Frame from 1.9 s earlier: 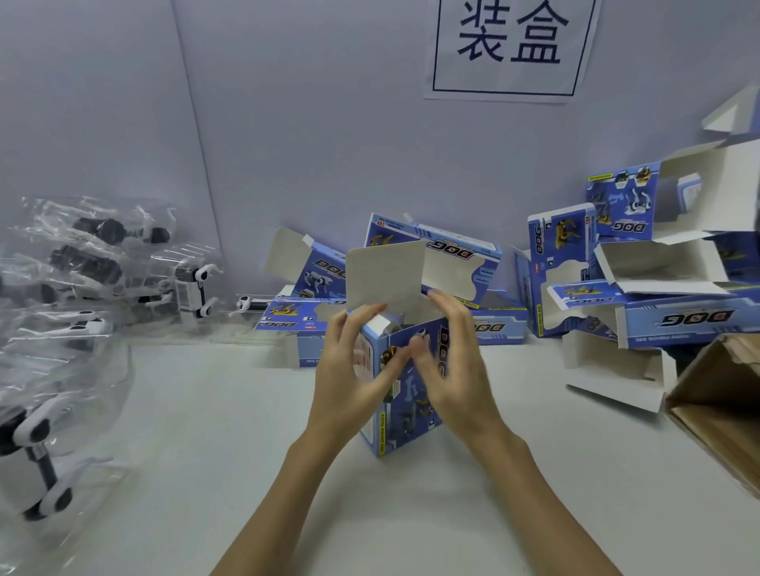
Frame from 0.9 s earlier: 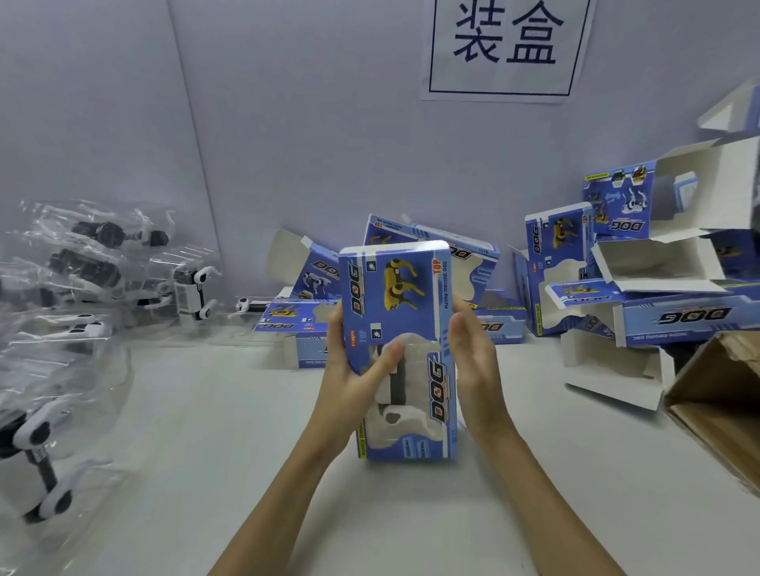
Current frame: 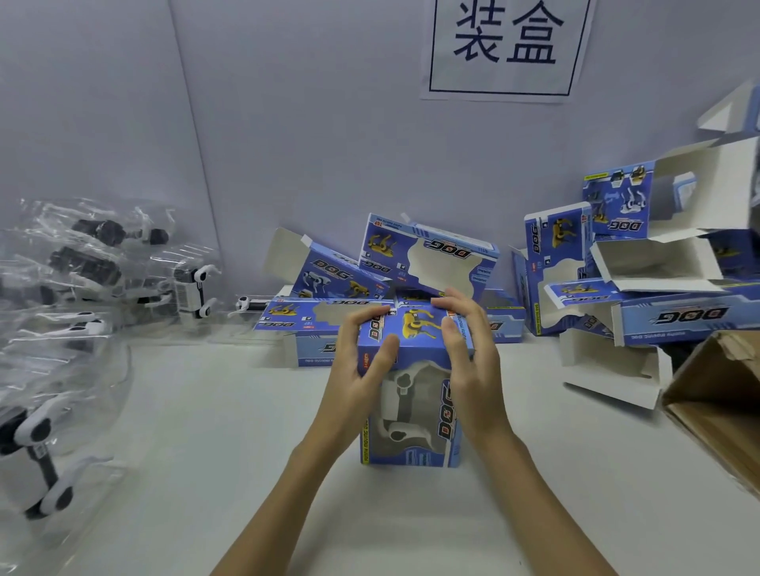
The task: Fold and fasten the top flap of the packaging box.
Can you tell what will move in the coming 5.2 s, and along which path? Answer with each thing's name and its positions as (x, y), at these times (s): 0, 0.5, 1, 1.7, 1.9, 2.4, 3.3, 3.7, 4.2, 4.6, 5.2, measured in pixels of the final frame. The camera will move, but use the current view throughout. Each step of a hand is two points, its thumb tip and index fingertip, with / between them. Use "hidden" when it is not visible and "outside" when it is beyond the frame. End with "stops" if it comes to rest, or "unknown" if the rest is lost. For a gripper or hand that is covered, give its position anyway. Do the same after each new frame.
blue DOG toy box: (411, 392) (420, 391) (436, 386) (388, 350) (388, 352) (380, 360) (373, 356) (371, 358) (375, 356) (359, 351) (359, 349)
left hand: (393, 331)/(394, 307) (413, 388)/(398, 343) (429, 369)/(410, 343) (436, 393)/(376, 281) (433, 399)/(386, 285) (457, 395)/(449, 344) (444, 410)/(386, 287) (440, 395)/(386, 294) (440, 390)/(388, 291) (423, 378)/(367, 287) (427, 375)/(400, 313)
right hand: (449, 322)/(432, 307) (464, 307)/(459, 284) (485, 289)/(441, 307) (494, 289)/(444, 289) (481, 303)/(451, 286) (469, 300)/(425, 293) (431, 325)/(424, 283) (423, 330)/(417, 283) (423, 333)/(418, 285) (413, 331)/(404, 293) (412, 334)/(404, 291)

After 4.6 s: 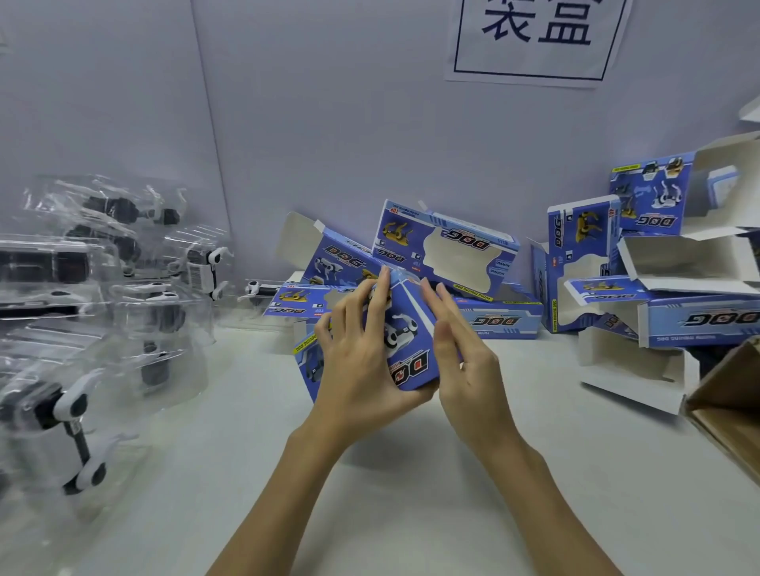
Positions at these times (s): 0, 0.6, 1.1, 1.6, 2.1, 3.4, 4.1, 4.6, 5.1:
blue DOG toy box: (374, 342) (374, 340) (374, 339) (375, 338) (372, 335) (412, 357) (390, 323) (390, 316) (388, 324)
left hand: (440, 372)/(384, 275) (445, 369)/(419, 303) (450, 365)/(436, 320) (440, 362)/(411, 284) (429, 354)/(405, 280) (404, 347)/(382, 300) (348, 311)/(330, 313) (352, 317)/(339, 303) (364, 318)/(348, 300)
right hand: (433, 323)/(425, 283) (432, 326)/(425, 280) (433, 325)/(420, 284) (411, 342)/(428, 293) (412, 343)/(430, 292) (448, 326)/(454, 312) (445, 330)/(445, 302) (457, 327)/(442, 323) (429, 361)/(444, 320)

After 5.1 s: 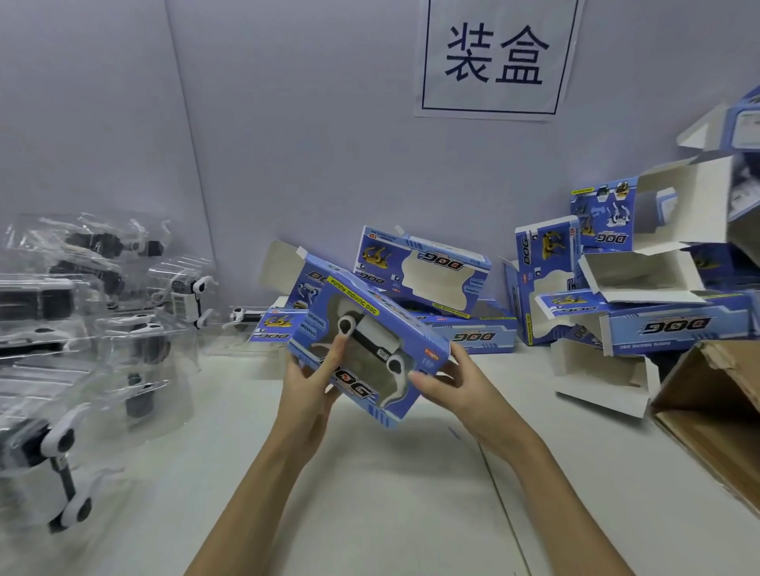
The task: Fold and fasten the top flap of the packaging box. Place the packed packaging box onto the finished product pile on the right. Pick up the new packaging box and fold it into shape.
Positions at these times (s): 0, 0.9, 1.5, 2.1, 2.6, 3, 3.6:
blue DOG toy box: (275, 327) (275, 327) (335, 342) (351, 356) (373, 388) (381, 385) (393, 372)
left hand: (345, 340)/(330, 324) (327, 338)/(363, 359) (325, 367)/(318, 371) (327, 361)/(287, 309) (374, 356)/(348, 315) (381, 357)/(344, 308) (368, 340)/(348, 309)
right hand: (407, 379)/(421, 339) (515, 328)/(516, 328) (380, 360)/(375, 328) (384, 344)/(384, 342) (388, 345)/(400, 318) (395, 347)/(427, 301) (395, 355)/(404, 313)

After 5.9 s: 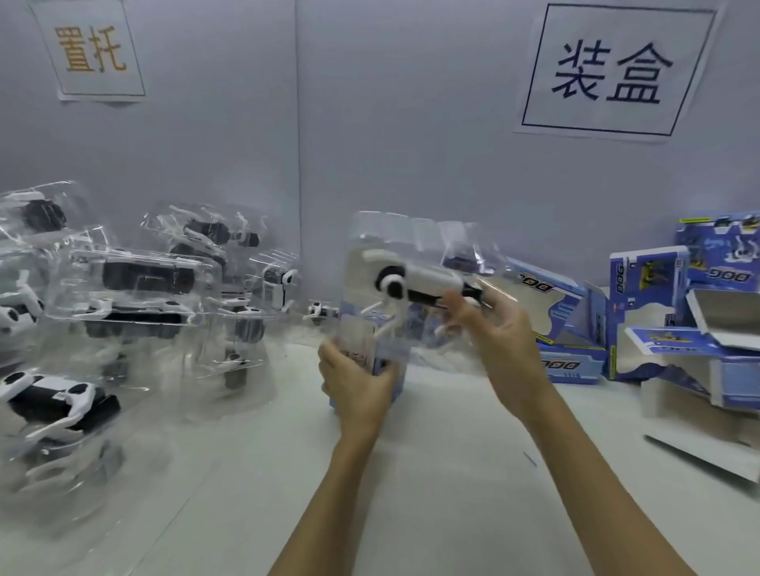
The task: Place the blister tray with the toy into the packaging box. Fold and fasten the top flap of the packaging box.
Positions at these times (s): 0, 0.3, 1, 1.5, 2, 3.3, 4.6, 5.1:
blue DOG toy box: (370, 356) (380, 347) (388, 357) (393, 355) (399, 360) (480, 385) (486, 401) (486, 401)
clear blister tray with robot dog: (425, 291) (474, 344) (495, 365) (491, 378) (482, 383) (468, 339) (486, 351) hidden
left hand: (398, 357)/(341, 340) (408, 366)/(376, 306) (416, 381)/(422, 338) (410, 391)/(426, 363) (401, 401)/(433, 378) (462, 374)/(416, 309) (467, 339)/(438, 295) (465, 332)/(468, 329)
right hand: (444, 293)/(440, 290) (507, 336)/(492, 330) (526, 345)/(498, 347) (520, 351)/(510, 366) (516, 347)/(521, 366) (523, 342)/(543, 310) (532, 340)/(522, 321) (517, 341)/(513, 337)

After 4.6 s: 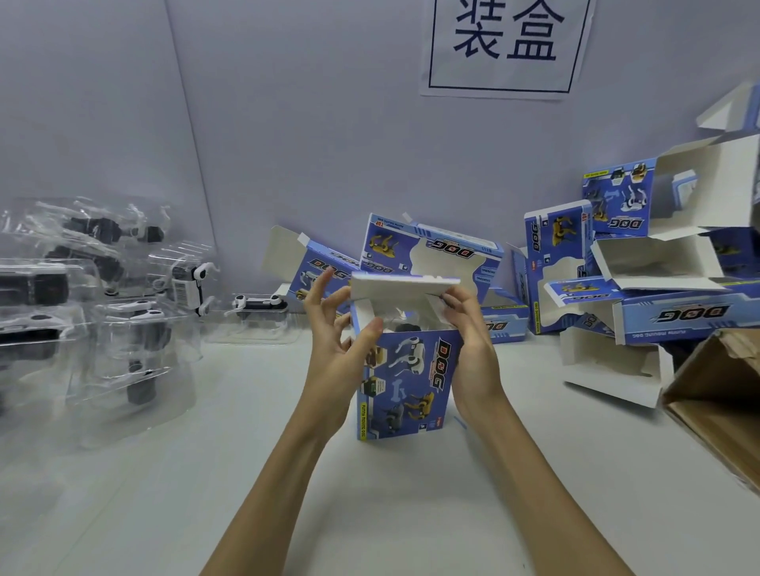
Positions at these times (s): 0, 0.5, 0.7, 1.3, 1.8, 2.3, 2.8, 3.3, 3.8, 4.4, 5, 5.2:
blue DOG toy box: (404, 374) (403, 374) (403, 375) (385, 334) (348, 361) (346, 362) (337, 356) (332, 348) (326, 344) stops
left hand: (377, 314)/(342, 272) (371, 307)/(380, 303) (374, 317)/(380, 302) (408, 346)/(348, 294) (402, 404)/(367, 302) (410, 403)/(372, 303) (403, 388)/(361, 299) (391, 375)/(338, 288) (386, 367)/(329, 288) stops
right hand: (446, 306)/(435, 289) (431, 309)/(427, 305) (431, 309)/(425, 301) (427, 308)/(438, 306) (409, 325)/(416, 324) (404, 328)/(406, 304) (397, 335)/(389, 295) (386, 340)/(384, 301) (384, 341)/(383, 299) (384, 338)/(383, 300) (370, 354)/(376, 306) (363, 361)/(377, 311)

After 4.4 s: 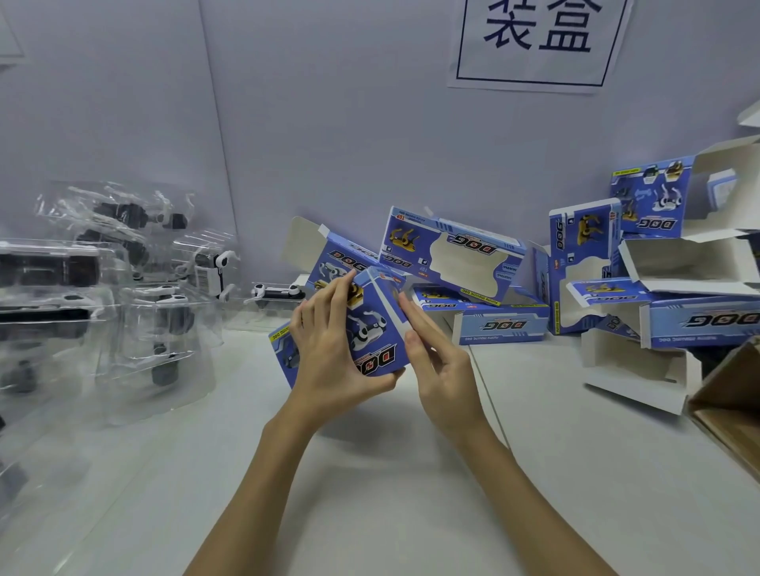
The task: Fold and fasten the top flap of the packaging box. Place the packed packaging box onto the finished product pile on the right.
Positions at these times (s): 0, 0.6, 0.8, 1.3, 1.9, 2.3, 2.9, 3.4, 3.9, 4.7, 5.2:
blue DOG toy box: (347, 333) (345, 332) (345, 333) (360, 344) (408, 325) (401, 330) (403, 337) (397, 334) (565, 207) hidden hidden
clear blister tray with robot dog: hidden hidden hidden hidden hidden hidden (405, 336) (400, 326) (559, 209) hidden hidden
blue DOG toy box: (451, 255) (451, 255) (451, 255) (451, 255) (451, 255) (451, 255) (451, 255) (451, 255) (451, 255) (451, 255) (463, 236)
left hand: (403, 361)/(350, 279) (403, 357)/(347, 276) (404, 358)/(349, 276) (426, 375)/(382, 285) (363, 305)/(334, 275) (327, 317)/(355, 311) (353, 316)/(356, 300) (335, 314)/(341, 307) (320, 307)/(350, 308) (341, 320)/(380, 346) (359, 323)/(384, 342)
right hand: (406, 330)/(406, 293) (392, 346)/(400, 299) (384, 353)/(400, 303) (398, 339)/(411, 287) (438, 334)/(458, 293) (455, 353)/(457, 290) (463, 309)/(472, 276) (452, 323)/(460, 305) (605, 276)/(587, 272) (477, 277)/(508, 212) (454, 273)/(501, 239)

